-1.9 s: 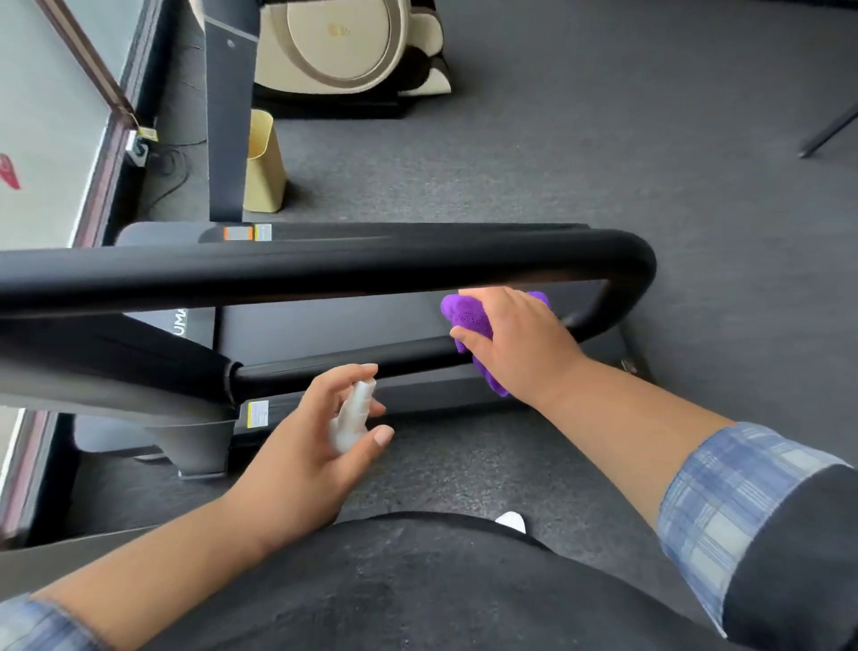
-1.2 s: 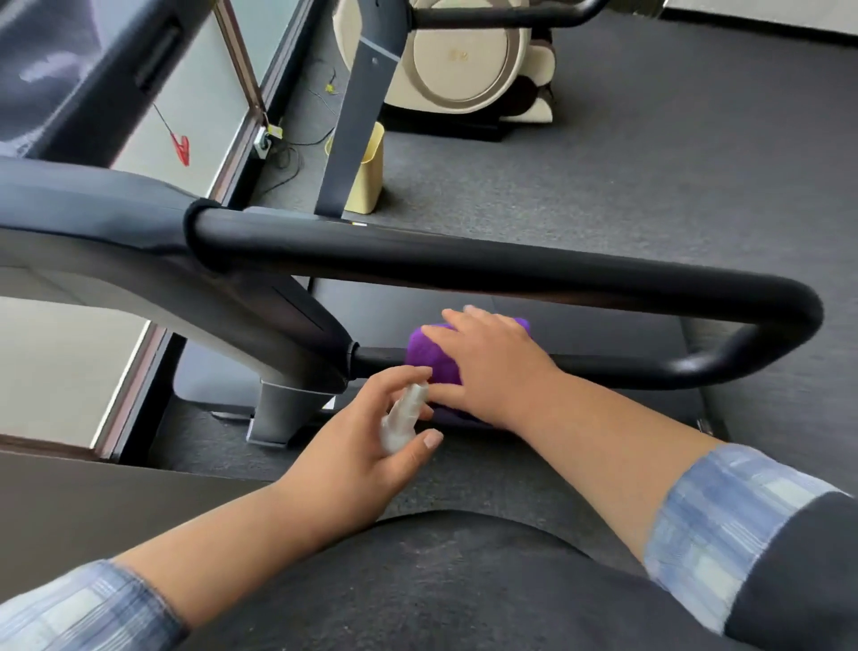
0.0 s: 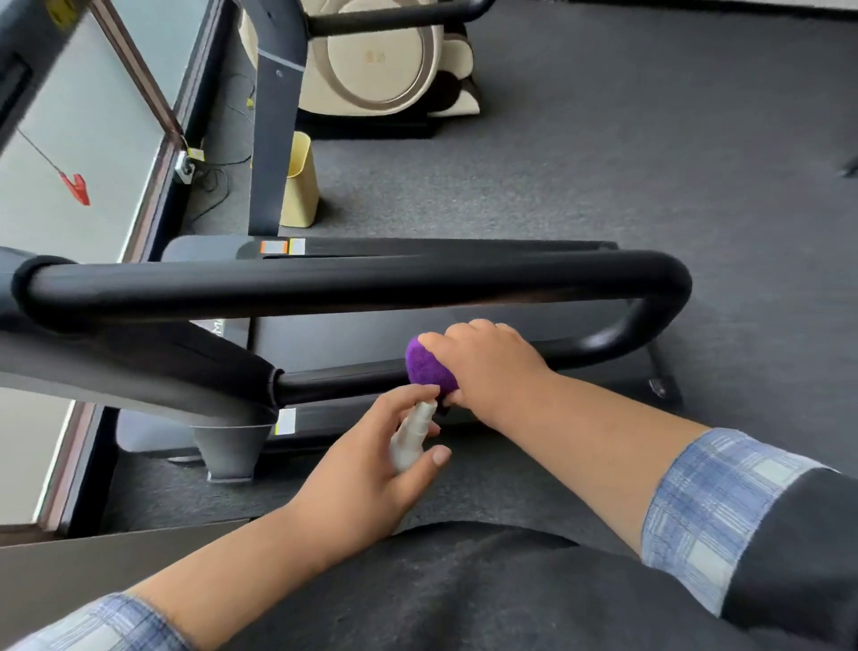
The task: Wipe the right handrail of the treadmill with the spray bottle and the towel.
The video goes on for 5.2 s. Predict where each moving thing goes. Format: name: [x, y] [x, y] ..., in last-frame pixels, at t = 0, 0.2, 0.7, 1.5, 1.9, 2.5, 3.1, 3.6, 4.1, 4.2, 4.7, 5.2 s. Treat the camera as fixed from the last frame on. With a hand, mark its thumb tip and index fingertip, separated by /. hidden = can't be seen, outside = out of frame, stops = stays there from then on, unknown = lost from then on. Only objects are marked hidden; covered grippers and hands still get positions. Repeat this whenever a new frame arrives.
small white spray bottle: [409, 439] [486, 432] [673, 444] [692, 548] [647, 437] [669, 394] [735, 398] [748, 345] [762, 330] [764, 327] [780, 310] [825, 413]
purple towel: [429, 365] [507, 362] [663, 396] [657, 289] [682, 293] [641, 370] [648, 363] [722, 387] [766, 371] [765, 367] [783, 317] [672, 279]
left hand: [449, 452]/[438, 391] [522, 447]/[518, 384] [688, 440]/[694, 385] [713, 518]/[688, 477] [660, 435]/[674, 369] [679, 420]/[719, 355] [750, 423]/[785, 339] [747, 327]/[790, 272] [712, 319]/[719, 270] [715, 311]/[722, 267] [782, 323]/[788, 250] [806, 404]/[825, 351]
right hand: [438, 397]/[427, 338] [517, 389]/[506, 331] [656, 432]/[634, 350] [666, 310]/[625, 209] [684, 314]/[678, 243] [636, 361]/[659, 325] [653, 346]/[668, 327] [738, 359]/[719, 336] [778, 353]/[750, 323] [780, 350]/[746, 317] [813, 326]/[756, 272] [680, 310]/[673, 226]

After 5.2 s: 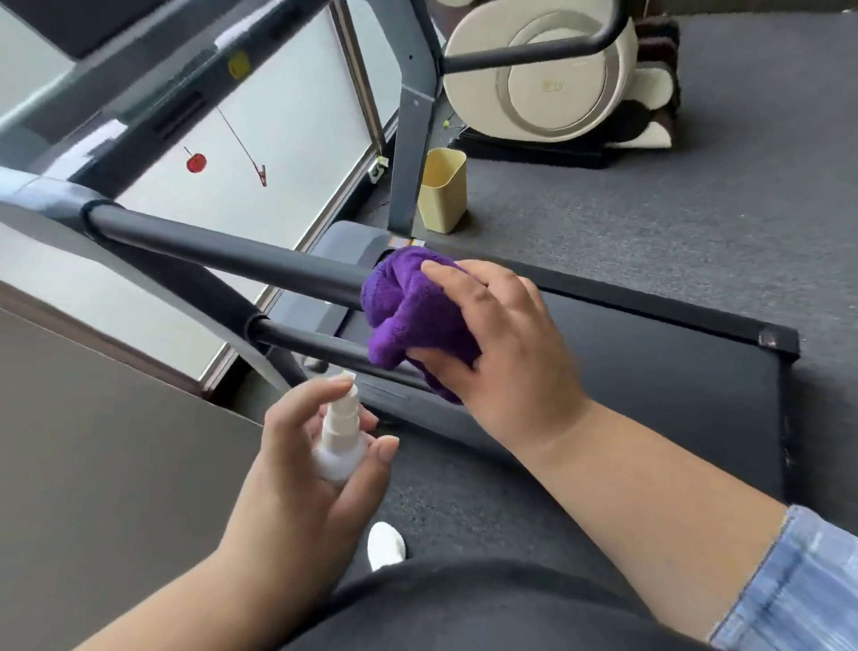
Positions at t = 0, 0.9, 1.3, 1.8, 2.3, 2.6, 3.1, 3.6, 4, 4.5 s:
small white spray bottle: [339, 442] [367, 487] [348, 484] [390, 478] [402, 486] [383, 497] [422, 530] [447, 537] [468, 491] [746, 309]
purple towel: [414, 313] [366, 295] [442, 325] [507, 381] [524, 391] [496, 410] [531, 435] [502, 375] [535, 446] [783, 360]
left hand: [396, 451]/[343, 382] [420, 493]/[385, 419] [404, 492]/[367, 424] [435, 491]/[417, 423] [448, 502]/[433, 436] [430, 517]/[413, 440] [475, 537]/[462, 464] [500, 548]/[494, 470] [523, 515]/[520, 420] [749, 334]/[841, 216]
right hand: [415, 344]/[434, 265] [355, 317]/[360, 221] [424, 351]/[464, 273] [464, 410]/[527, 340] [484, 402]/[564, 344] [466, 405]/[525, 365] [523, 405]/[560, 386] [486, 371]/[524, 304] [516, 423]/[555, 375] [845, 318]/[784, 292]

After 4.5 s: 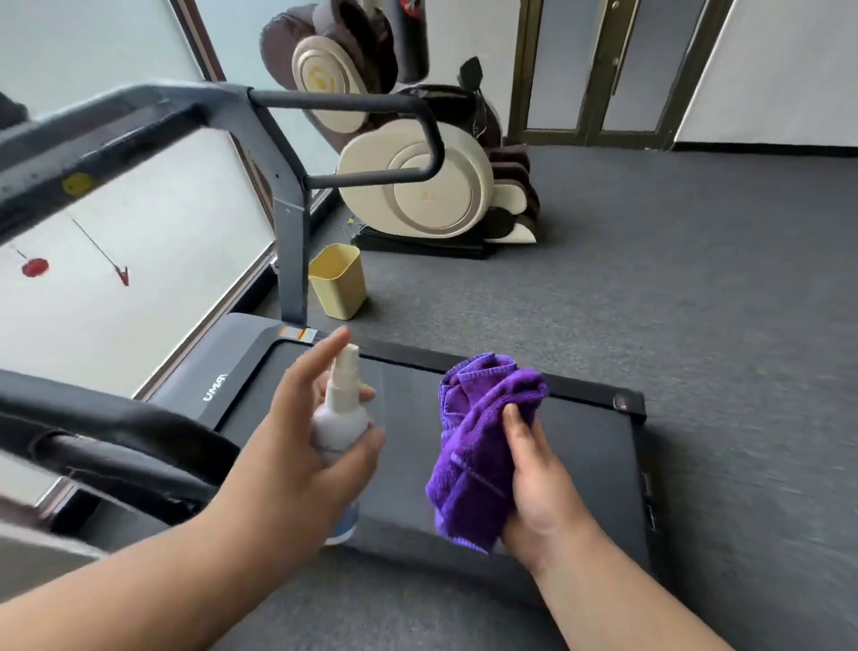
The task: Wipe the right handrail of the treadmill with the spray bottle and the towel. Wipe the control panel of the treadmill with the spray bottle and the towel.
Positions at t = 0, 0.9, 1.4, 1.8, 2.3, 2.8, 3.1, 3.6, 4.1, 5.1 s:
small white spray bottle: [339, 423] [280, 221] [217, 112] [185, 57] [157, 10] [31, 67] [67, 69] [58, 61] [60, 67] outside
purple towel: [480, 446] [376, 218] [291, 127] [243, 76] [198, 29] [97, 62] [96, 68] [129, 105] [122, 96] [39, 136]
left hand: [386, 436]/[358, 353] [300, 215]/[263, 144] unknown
right hand: [505, 408]/[486, 385] [364, 188]/[342, 237] unknown

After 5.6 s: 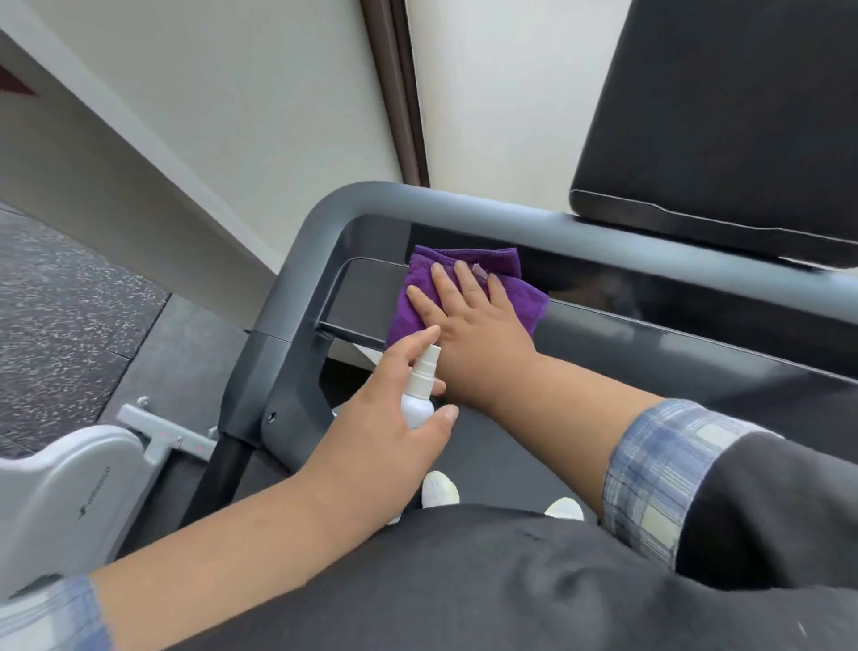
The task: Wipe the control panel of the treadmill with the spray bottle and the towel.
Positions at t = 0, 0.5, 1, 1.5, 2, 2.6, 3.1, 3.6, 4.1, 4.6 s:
small white spray bottle: [417, 396] [352, 370] [287, 377] [280, 387] [480, 390] [834, 488] outside outside outside [659, 457]
purple towel: [463, 295] [479, 312] [428, 302] [394, 281] [529, 318] [807, 393] outside outside outside [691, 370]
left hand: [453, 408]/[449, 332] [389, 380]/[382, 307] [330, 384]/[309, 313] [324, 393]/[303, 319] [511, 412]/[540, 334] [843, 517]/outside outside outside outside [684, 477]/[739, 392]
right hand: [409, 344]/[415, 283] [419, 358]/[439, 294] [382, 366]/[396, 297] [339, 338]/[337, 262] [465, 386]/[455, 310] [713, 442]/[725, 352] outside outside outside [593, 443]/[621, 332]

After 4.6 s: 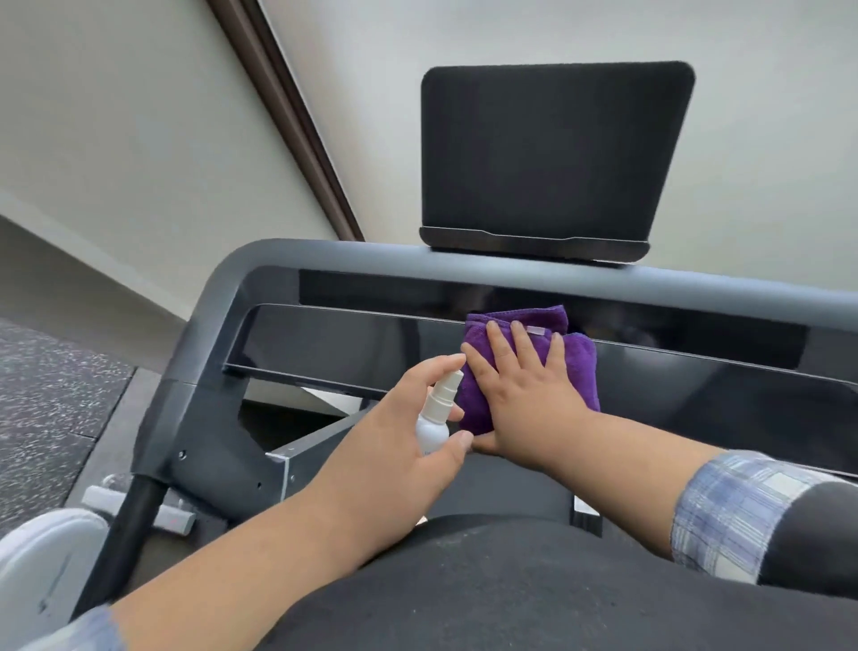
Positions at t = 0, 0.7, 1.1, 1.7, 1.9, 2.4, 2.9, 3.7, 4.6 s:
small white spray bottle: [433, 423] [171, 440] [170, 387] [266, 335] [269, 332] [364, 338] [484, 346] [720, 385] [689, 396]
purple towel: [526, 360] [279, 327] [303, 339] [324, 399] [324, 421] [409, 464] [575, 489] [820, 541] [842, 407]
left hand: [467, 438]/[472, 361] [214, 444]/[189, 383] [210, 391]/[184, 333] [271, 349]/[271, 308] [274, 347]/[272, 310] [330, 338]/[347, 273] [475, 359]/[516, 302] [698, 387]/[767, 358] [686, 404]/[732, 350]
right hand: [457, 435]/[470, 337] [235, 384]/[227, 321] [270, 414]/[226, 379] [330, 423]/[321, 366] [327, 447]/[331, 386] [404, 506]/[416, 426] [574, 535]/[575, 453] [811, 591]/[813, 498] [778, 434]/[813, 371]

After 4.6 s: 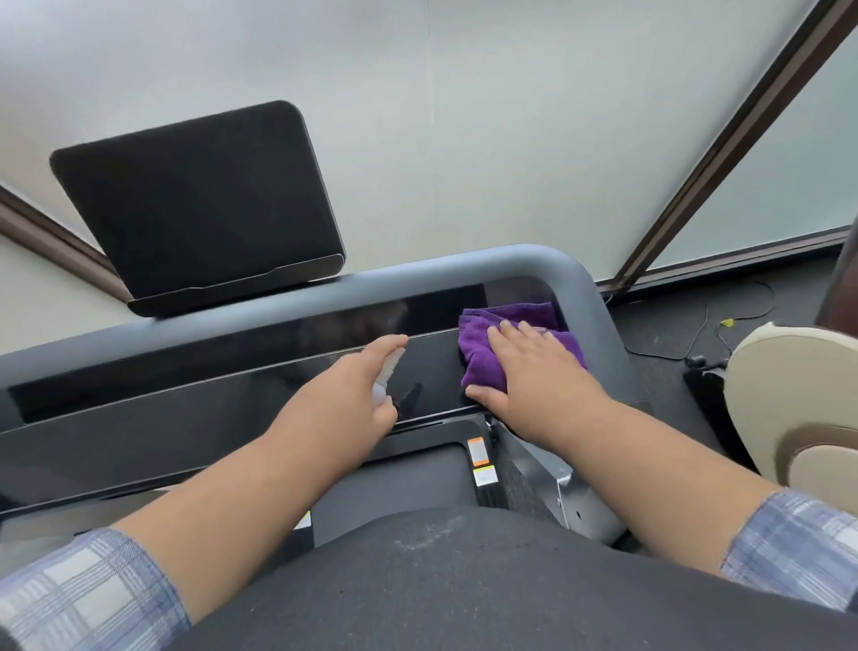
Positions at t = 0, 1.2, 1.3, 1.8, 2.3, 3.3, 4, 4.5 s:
small white spray bottle: [382, 381] [276, 473] [256, 484] [79, 574] outside outside outside outside
purple towel: [509, 342] [412, 368] [407, 369] [256, 391] [101, 427] outside outside outside
left hand: [384, 389]/[402, 329] [314, 479]/[276, 409] [294, 485]/[251, 414] [125, 567]/[71, 502] outside outside outside outside
right hand: [469, 383]/[492, 319] [369, 459]/[371, 348] [361, 457]/[364, 346] [196, 464]/[219, 377] [39, 496]/[67, 417] outside outside outside

